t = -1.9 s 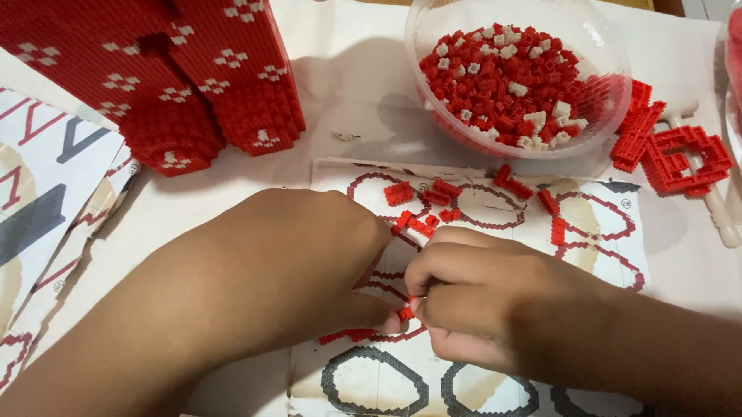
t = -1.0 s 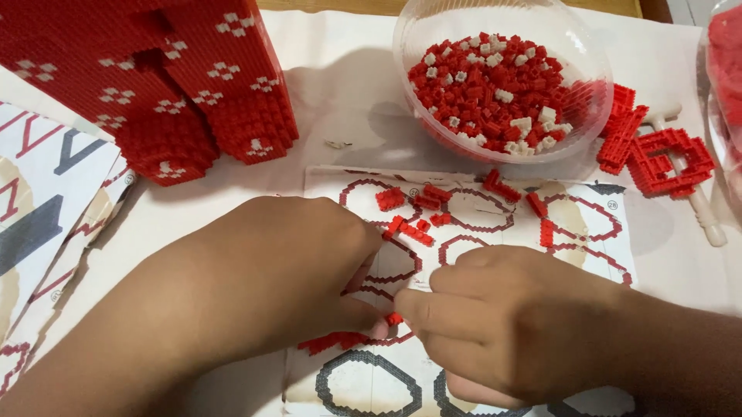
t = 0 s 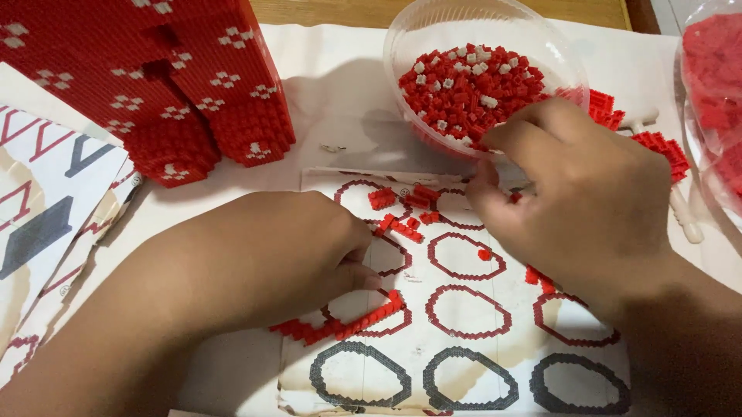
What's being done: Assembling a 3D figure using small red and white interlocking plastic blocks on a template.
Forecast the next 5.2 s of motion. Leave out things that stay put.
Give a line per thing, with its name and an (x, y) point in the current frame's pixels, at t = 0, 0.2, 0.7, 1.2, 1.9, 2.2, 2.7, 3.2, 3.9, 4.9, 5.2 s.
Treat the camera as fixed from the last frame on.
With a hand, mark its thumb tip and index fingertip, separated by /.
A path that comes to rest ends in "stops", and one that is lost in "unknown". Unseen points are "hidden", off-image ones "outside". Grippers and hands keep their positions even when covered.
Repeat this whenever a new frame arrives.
clear plastic bowl of red and white blocks: (485, 79) (487, 79) (395, 95) (386, 94) stops
curved strip of joined red blocks: (345, 329) (347, 328) (352, 329) (348, 336) (383, 323) (378, 319) (383, 313) (390, 320) (384, 329) (318, 353) (317, 350)
clear plastic bag of red blocks: (715, 98) (715, 98) (715, 98) (715, 98) (715, 98) (715, 98) outside outside outside outside outside
left hand: (367, 278)/(317, 285) (355, 277)/(322, 282) (363, 283)/(323, 286) (393, 332)/(342, 301) (369, 350)/(336, 331) (369, 333)/(327, 316) (386, 348)/(352, 315) (383, 344)/(352, 329) (369, 349)/(337, 332) (369, 350)/(341, 326) (373, 352)/(341, 323)
right hand: (490, 153)/(485, 134) (492, 150)/(486, 152) (458, 175)/(452, 154) (622, 52)/(619, 72) (677, 125)/(666, 141) (602, 170)/(624, 138) outside outside outside outside outside

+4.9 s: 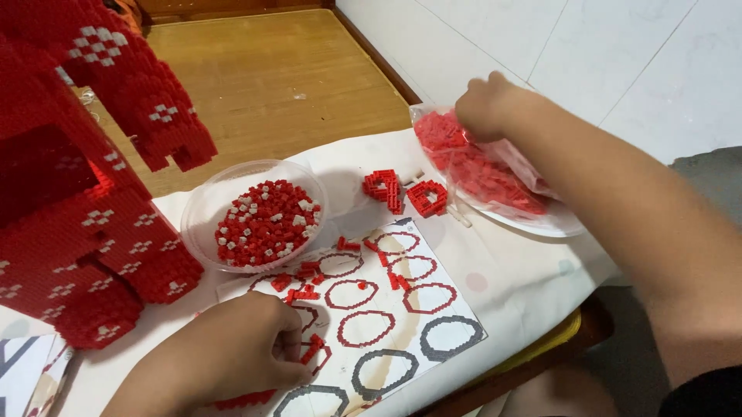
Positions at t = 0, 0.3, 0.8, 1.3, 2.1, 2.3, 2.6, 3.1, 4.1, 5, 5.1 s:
clear plastic bag of red blocks: (489, 169) (487, 170) (495, 167) (493, 167) (487, 164) (484, 164) (481, 163) (482, 163) (499, 168) (394, 149) (394, 149)
right hand: (479, 125)/(488, 132) (493, 129)/(499, 143) (527, 127)/(526, 133) (529, 170)/(543, 151) (518, 180)/(530, 170) (520, 181)/(532, 174) (514, 183)/(524, 179) (513, 182)/(521, 182) (526, 138)/(519, 172) (424, 162)/(441, 181) (353, 207)/(380, 212)

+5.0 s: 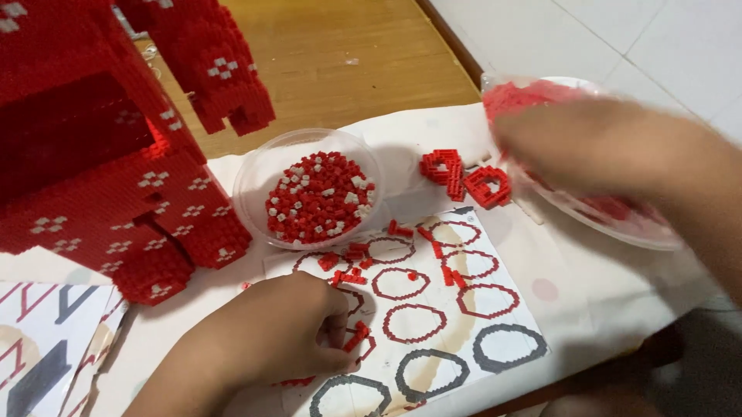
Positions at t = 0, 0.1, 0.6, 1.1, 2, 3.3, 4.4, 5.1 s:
curved strip of joined red blocks: (307, 380) (307, 382) (346, 340) (345, 339) (339, 340) (308, 352) (302, 358) (305, 363)
handful of small red bricks: hidden (439, 221) (388, 245) (396, 245) hidden hidden (376, 240) (376, 240)
short red brick: hidden hidden hidden (374, 286) (374, 290) (362, 303) (347, 326) (349, 328)
left hand: (346, 367)/(324, 353) (343, 370)/(321, 354) (344, 365)/(322, 350) (347, 360)/(315, 347) (340, 356)/(300, 348) (324, 341)/(267, 343) (325, 345)/(265, 346) (326, 354)/(279, 339)
right hand: (508, 148)/(522, 171) (415, 193)/(440, 198) (392, 265)/(367, 250) (407, 263)/(380, 255) (373, 290)/(373, 286) (371, 305)/(350, 290) (350, 328)/(337, 312) (350, 328)/(340, 316)

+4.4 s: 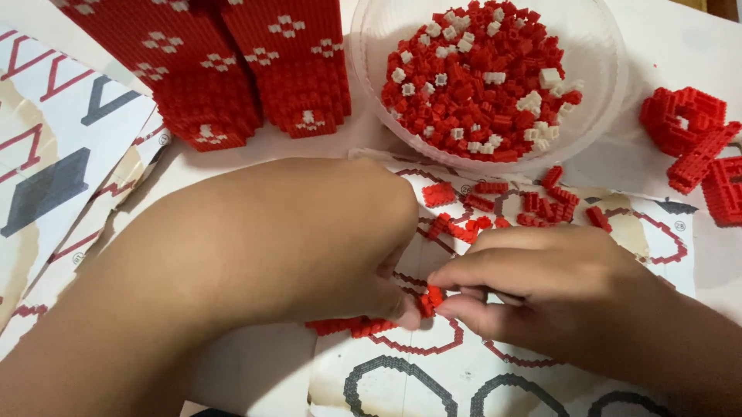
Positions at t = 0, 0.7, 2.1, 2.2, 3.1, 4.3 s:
left hand: (406, 319)/(329, 288) (403, 332)/(348, 280) (394, 311)/(355, 280) (396, 309)/(343, 286) (397, 317)/(346, 275) (400, 316)/(352, 283)
right hand: (448, 312)/(440, 282) (445, 308)/(435, 283) (440, 306)/(441, 297) (444, 308)/(442, 299) (447, 310)/(434, 308) (464, 304)/(464, 308)

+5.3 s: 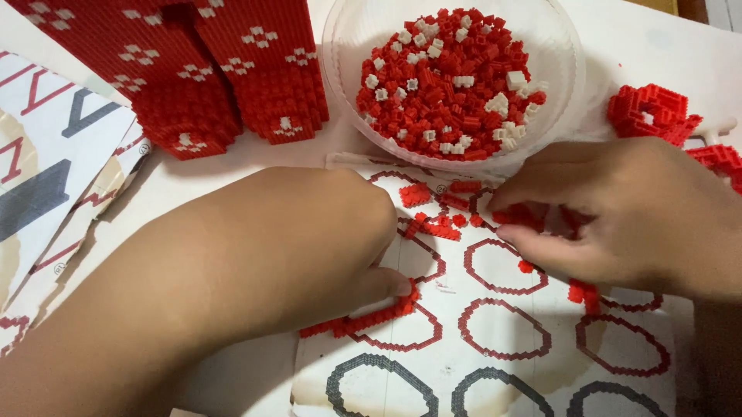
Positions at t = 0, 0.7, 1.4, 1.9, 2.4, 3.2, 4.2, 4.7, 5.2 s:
curved strip of joined red blocks: (366, 321) (353, 338) (363, 338) (388, 331) (359, 340) stops
short red brick: (413, 290) (409, 302) stops
short red brick: hidden (441, 280) (446, 273) (450, 267) (425, 303) (422, 300) (415, 302) stops
left hand: (393, 287)/(336, 270) (366, 332)/(322, 295) (370, 311)/(324, 289) (370, 335)/(324, 302) (366, 326)/(334, 289) (359, 317)/(337, 287) (357, 320)/(333, 296) (364, 328)/(326, 297) (352, 314)/(313, 299)
right hand: (508, 232)/(494, 221) (437, 305)/(427, 277) (459, 289)/(434, 282) (459, 289)/(445, 261) (433, 310)/(421, 295) (431, 306)/(426, 289) (444, 307)/(435, 314) (429, 307)/(418, 303) (436, 305)/(436, 317)

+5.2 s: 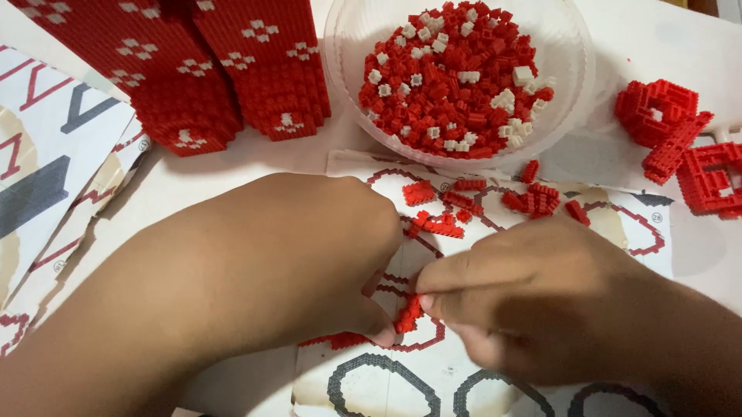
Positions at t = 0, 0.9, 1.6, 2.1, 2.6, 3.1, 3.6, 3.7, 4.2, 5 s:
curved strip of joined red blocks: (361, 338) (358, 343) (371, 339) (371, 346) stops
tiny red block: (464, 215) hidden (442, 281) (438, 281) (442, 282) (432, 308) (427, 307) (427, 307) (425, 305) hidden
left hand: (356, 311)/(317, 296) (360, 332)/(321, 298) (389, 305)/(332, 284) (385, 306)/(324, 295) (404, 354)/(346, 292) (383, 328)/(337, 285) (388, 336)/(333, 288) (388, 334)/(336, 286) (383, 325)/(341, 284) (380, 321)/(338, 286)
right hand: (442, 303)/(441, 315) (469, 227)/(444, 205) (455, 303)/(479, 304) (460, 291)/(455, 292) (450, 294)/(442, 271) (436, 307)/(435, 309) (440, 303)/(431, 309) (439, 302)/(431, 307) (430, 307)/(429, 308) (443, 303)/(459, 316)

